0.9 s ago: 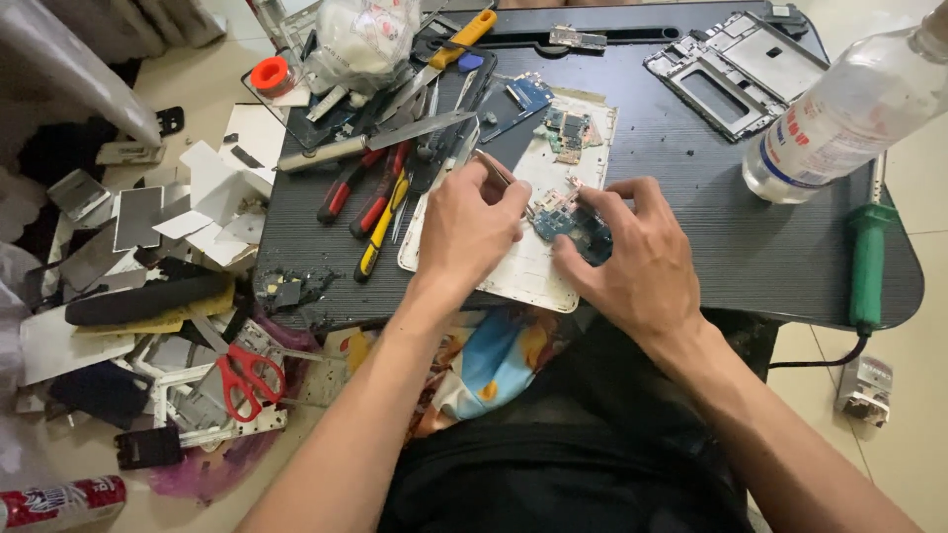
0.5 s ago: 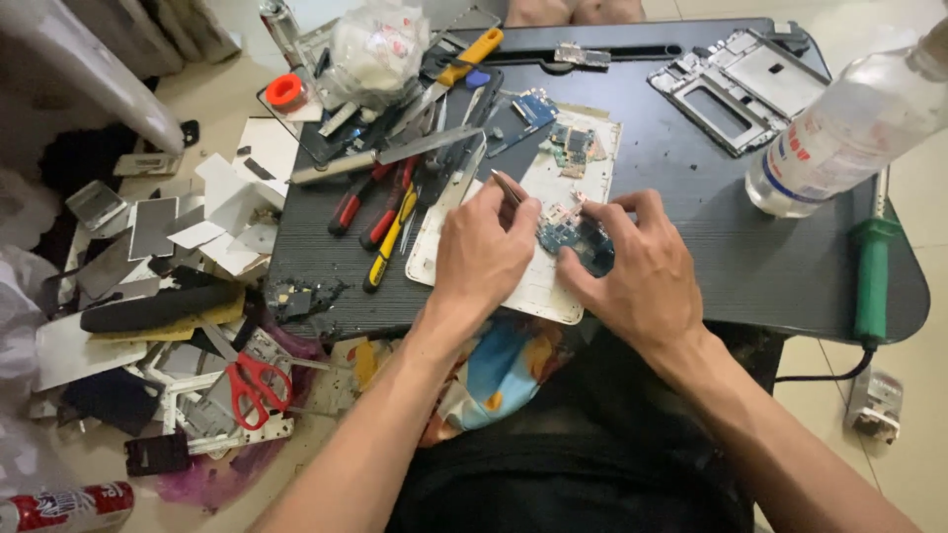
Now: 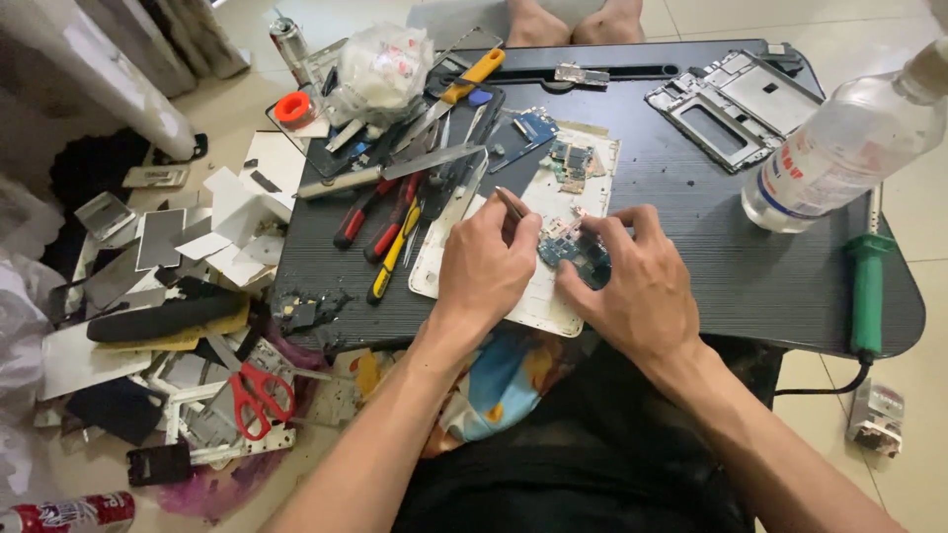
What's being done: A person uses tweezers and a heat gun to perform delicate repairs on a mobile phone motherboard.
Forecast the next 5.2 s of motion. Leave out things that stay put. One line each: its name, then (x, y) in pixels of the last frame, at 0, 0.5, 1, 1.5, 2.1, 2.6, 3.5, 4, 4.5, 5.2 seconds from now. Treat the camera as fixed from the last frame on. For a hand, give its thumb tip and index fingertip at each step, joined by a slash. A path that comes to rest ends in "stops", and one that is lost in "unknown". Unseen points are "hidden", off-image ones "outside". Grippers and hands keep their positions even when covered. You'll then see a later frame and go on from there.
left hand: (533, 217)/(528, 232) (537, 217)/(528, 228) (531, 213)/(525, 227) (532, 215)/(525, 229) (534, 217)/(528, 230) (534, 218)/(525, 229) (529, 209)/(522, 223) (530, 208)/(521, 224) (533, 208)/(522, 224) (533, 210)/(519, 215)

